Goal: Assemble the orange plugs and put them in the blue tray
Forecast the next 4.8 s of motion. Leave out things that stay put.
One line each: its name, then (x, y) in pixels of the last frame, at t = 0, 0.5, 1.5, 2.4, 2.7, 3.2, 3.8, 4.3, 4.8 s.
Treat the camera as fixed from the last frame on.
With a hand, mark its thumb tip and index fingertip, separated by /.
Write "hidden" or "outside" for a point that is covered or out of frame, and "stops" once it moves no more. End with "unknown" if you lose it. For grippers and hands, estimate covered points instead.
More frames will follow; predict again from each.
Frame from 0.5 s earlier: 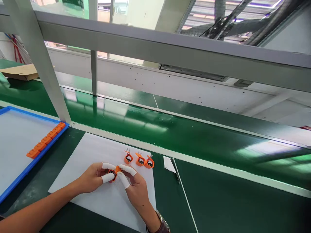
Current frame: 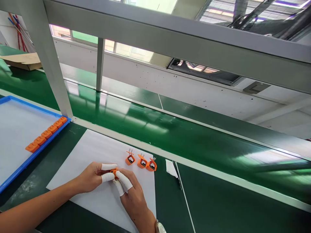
orange plug: (115, 174) (115, 175) (115, 174) (49, 169) (102, 185) (107, 184) (109, 182) (107, 183) (106, 183)
left hand: (116, 174)/(122, 168) (115, 180)/(124, 169) (114, 178)/(121, 171) (48, 170)/(55, 158) (100, 187)/(106, 178) (105, 187)/(110, 180) stops
right hand: (120, 180)/(118, 171) (117, 179)/(117, 166) (118, 177)/(118, 162) (114, 178)/(112, 167) (108, 190)/(106, 173) (109, 188)/(108, 172) (110, 188)/(111, 168) (110, 186)/(110, 167) (108, 188)/(109, 169)

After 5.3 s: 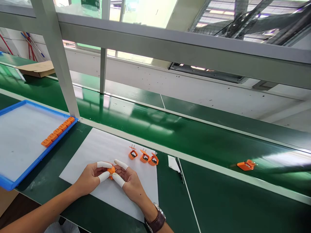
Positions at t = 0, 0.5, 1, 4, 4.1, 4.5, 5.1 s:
orange plug: (111, 172) (111, 172) (112, 173) (39, 150) stops
right hand: (114, 175)/(114, 161) (112, 177)/(114, 162) (111, 177)/(114, 162) (114, 181)/(110, 169) (114, 183)/(109, 170) (115, 187)/(108, 174) (158, 158)/(160, 146)

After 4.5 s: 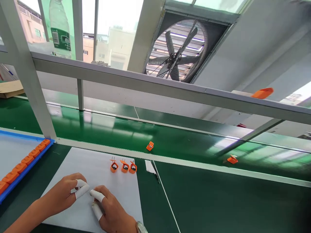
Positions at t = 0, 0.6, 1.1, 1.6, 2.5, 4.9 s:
orange plug: (150, 146) (150, 146) (138, 144) (104, 182) (99, 179) (105, 182)
left hand: (82, 189)/(85, 196) (90, 184)/(88, 191) (92, 180)/(92, 187) (105, 183)/(110, 175) (100, 182)/(106, 179) (99, 188)/(97, 179)
right hand: (97, 208)/(88, 195) (133, 165)/(133, 154) (134, 144)/(138, 138) (108, 188)/(105, 172) (107, 192)/(102, 179) (104, 191)/(101, 190)

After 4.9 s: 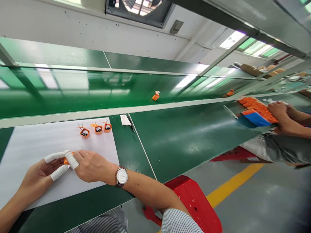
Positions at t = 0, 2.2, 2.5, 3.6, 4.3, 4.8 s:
orange plug: (68, 162) hidden hidden outside stops
orange plug: (155, 96) (155, 96) (155, 96) (47, 178) (54, 177) (53, 176)
right hand: (77, 164)/(75, 162) (99, 145)/(91, 132) (132, 108)/(135, 101) (68, 169)/(46, 172) (72, 175)/(56, 177) (69, 174)/(53, 175)

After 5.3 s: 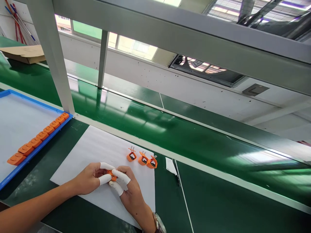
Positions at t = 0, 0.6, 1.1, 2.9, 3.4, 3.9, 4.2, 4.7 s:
orange plug: (112, 175) (115, 172) (119, 175) outside outside hidden hidden hidden
orange plug: (153, 163) (153, 163) (153, 163) (153, 163) (153, 163) (153, 163) (153, 163) (142, 172)
left hand: (112, 176)/(119, 170) (111, 177)/(117, 170) (114, 180)/(117, 171) (12, 140)/(12, 125) (1, 177)/(11, 157) unknown

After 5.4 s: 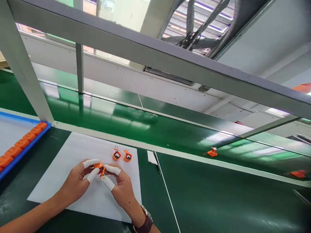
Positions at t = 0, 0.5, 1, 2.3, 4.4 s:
orange plug: (100, 170) (99, 172) (98, 175) (99, 173) (27, 127)
left hand: (97, 169)/(100, 162) (99, 172)/(103, 166) (98, 175)/(105, 165) (99, 173)/(105, 164) (27, 130)/(29, 121)
right hand: (102, 178)/(103, 168) (105, 180)/(101, 171) (104, 181)/(100, 169) (107, 168)/(105, 160) unknown

